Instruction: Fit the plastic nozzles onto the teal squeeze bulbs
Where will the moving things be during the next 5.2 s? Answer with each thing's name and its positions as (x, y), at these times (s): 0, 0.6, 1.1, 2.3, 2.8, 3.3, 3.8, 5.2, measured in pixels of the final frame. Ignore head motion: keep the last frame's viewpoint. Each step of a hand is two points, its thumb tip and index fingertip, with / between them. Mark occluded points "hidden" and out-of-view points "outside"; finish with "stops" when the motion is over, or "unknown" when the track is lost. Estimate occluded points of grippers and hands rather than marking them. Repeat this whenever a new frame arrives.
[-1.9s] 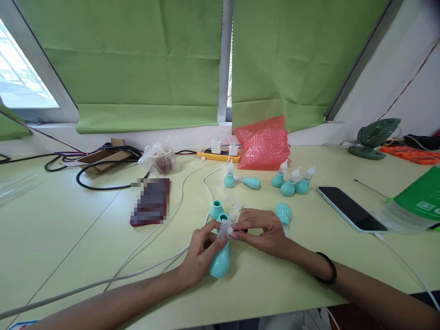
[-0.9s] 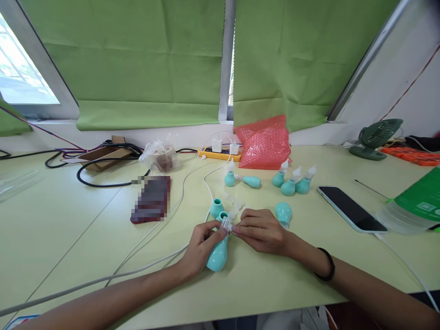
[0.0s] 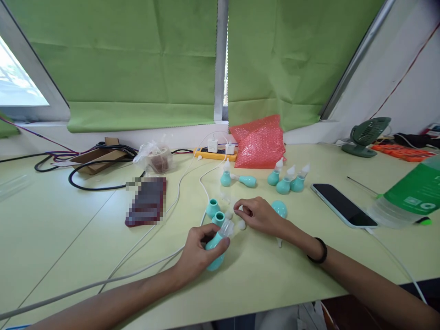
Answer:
teal squeeze bulb: (215, 253) (222, 256) (229, 264) (230, 242) (230, 242) (230, 194) (214, 186) (212, 187)
teal squeeze bulb: (225, 180) (225, 180) (225, 180) (225, 180) (225, 180) (225, 180) hidden (226, 254)
clear plastic collar: (227, 229) (234, 235) (238, 255) hidden hidden hidden hidden hidden
white pointed nozzle: (227, 165) (227, 165) (227, 165) (227, 165) (227, 165) (227, 165) (227, 165) (241, 226)
left hand: (230, 238)/(223, 244) (236, 248)/(226, 255) (245, 275)/(234, 267) (233, 245)/(234, 231) (232, 246)/(230, 238) (224, 242)/(229, 233) (225, 247)/(233, 250) (236, 261)/(234, 249)
right hand: (237, 211)/(236, 213) (232, 232)/(238, 234) (230, 240)/(250, 252) (243, 202)/(248, 203) (235, 251)/(228, 234) (231, 195)/(233, 189) (214, 185)/(216, 180) (237, 224)/(232, 234)

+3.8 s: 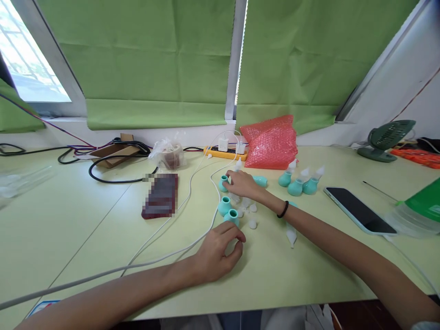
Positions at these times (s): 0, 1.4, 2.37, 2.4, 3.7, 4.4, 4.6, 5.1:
teal squeeze bulb: hidden (240, 249) (234, 244) (234, 243) (232, 260) (231, 261) (231, 260) (231, 256)
clear plastic collar: hidden (249, 234) (248, 235) (249, 233) (240, 229) (240, 231) (240, 231) (239, 226)
white pointed nozzle: (238, 165) (257, 223) (253, 208) (253, 210) hidden hidden hidden hidden
left hand: (238, 243)/(246, 246) (250, 256)/(247, 245) (245, 248)/(237, 237) (245, 247)/(238, 234) (240, 238)/(243, 236) (242, 238)/(242, 247) (241, 237)/(240, 248) (240, 233)/(242, 234)
right hand: (225, 183)/(227, 179) (252, 221)/(246, 230) (254, 208)/(251, 200) (255, 213)/(252, 204) (252, 238)/(247, 236) stops

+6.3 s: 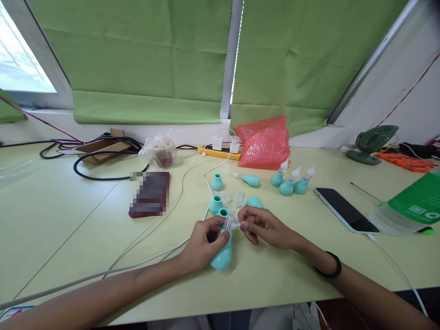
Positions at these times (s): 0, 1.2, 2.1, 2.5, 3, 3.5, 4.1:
teal squeeze bulb: (222, 255) (229, 249) (239, 265) (230, 248) (229, 240) (238, 231) (232, 183)
clear plastic collar: (230, 225) (246, 244) (253, 245) hidden hidden hidden hidden
left hand: (231, 232)/(231, 233) (243, 257)/(239, 243) (248, 273)/(249, 261) (242, 257)/(242, 239) (238, 247)/(231, 232) (236, 248)/(230, 236) (232, 256)/(241, 246)
right hand: (243, 223)/(243, 227) (240, 240)/(248, 248) (244, 222)/(255, 241) (246, 202)/(255, 208) (245, 218)/(248, 214) (248, 219)/(250, 222) (233, 170)/(238, 176)

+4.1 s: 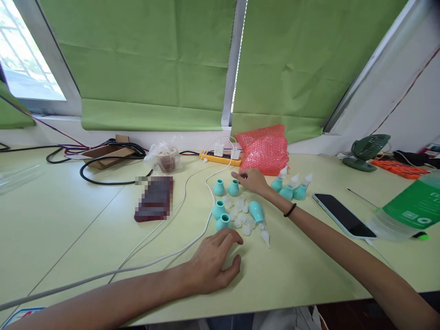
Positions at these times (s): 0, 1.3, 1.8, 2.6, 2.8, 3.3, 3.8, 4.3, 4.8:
teal squeeze bulb: hidden (229, 262) (228, 254) (231, 267) (231, 270) (234, 281) (233, 271) stops
clear plastic collar: hidden (239, 256) (239, 246) (232, 237) (231, 236) (233, 244) (229, 235) stops
white pointed nozzle: hidden (253, 249) (257, 212) hidden hidden hidden hidden hidden hidden
left hand: (236, 259)/(245, 248) (247, 262)/(235, 263) (244, 257)/(240, 248) (241, 249)/(235, 246) (242, 248)/(233, 253) (246, 263)/(233, 260) (245, 250)/(230, 252) (242, 250)/(228, 251) (243, 246)/(230, 250)
right hand: (235, 175)/(239, 182) (250, 254)/(252, 251) (255, 198)/(261, 217) (241, 247)/(240, 237) (240, 240)/(237, 238) (243, 253)/(240, 247) (241, 242)/(238, 241) (240, 241)/(238, 242) (244, 235)/(242, 238)

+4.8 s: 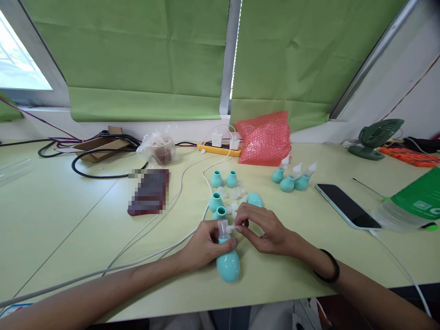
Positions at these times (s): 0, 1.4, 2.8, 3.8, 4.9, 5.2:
teal squeeze bulb: (228, 263) (234, 247) (233, 260) (231, 242) (255, 183) (255, 183)
clear plastic collar: (223, 229) (229, 226) (262, 190) hidden hidden hidden
left hand: (238, 240)/(225, 244) (236, 238)/(229, 239) (246, 274)/(245, 254) (238, 250)/(227, 238) (232, 252)/(239, 241) (232, 251)/(239, 242)
right hand: (240, 229)/(238, 233) (245, 201)/(243, 203) (263, 181)/(269, 197) (239, 259)/(235, 239) (260, 184)/(256, 176) (273, 208)/(255, 212)

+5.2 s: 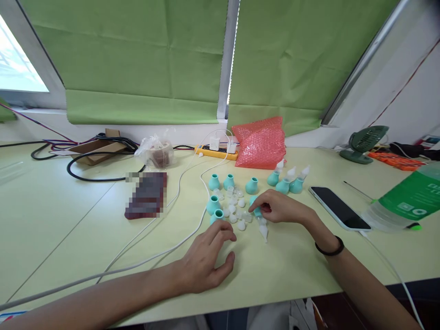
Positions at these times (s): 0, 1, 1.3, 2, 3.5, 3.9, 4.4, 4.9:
teal squeeze bulb: (254, 205) (220, 236) (221, 243) (220, 241) (223, 247) (222, 250) (220, 252) (223, 248)
clear plastic collar: hidden (233, 227) (236, 235) (236, 233) (231, 222) (228, 221) (230, 224) (242, 237)
white pointed nozzle: (264, 232) (244, 217) (245, 229) (246, 225) hidden hidden hidden hidden
left hand: (230, 254)/(237, 244) (228, 238)/(233, 219) (236, 248)/(235, 229) (234, 244)/(235, 227) (232, 234)/(229, 229) (230, 230)/(226, 228) (230, 235)/(225, 232) (236, 253)/(233, 246)
right hand: (269, 210)/(252, 214) (235, 241)/(234, 235) (242, 210)/(253, 232) (238, 210)/(257, 225) (240, 232)/(239, 226) (238, 227)/(233, 223) (237, 232)/(234, 227) (233, 246)/(240, 238)

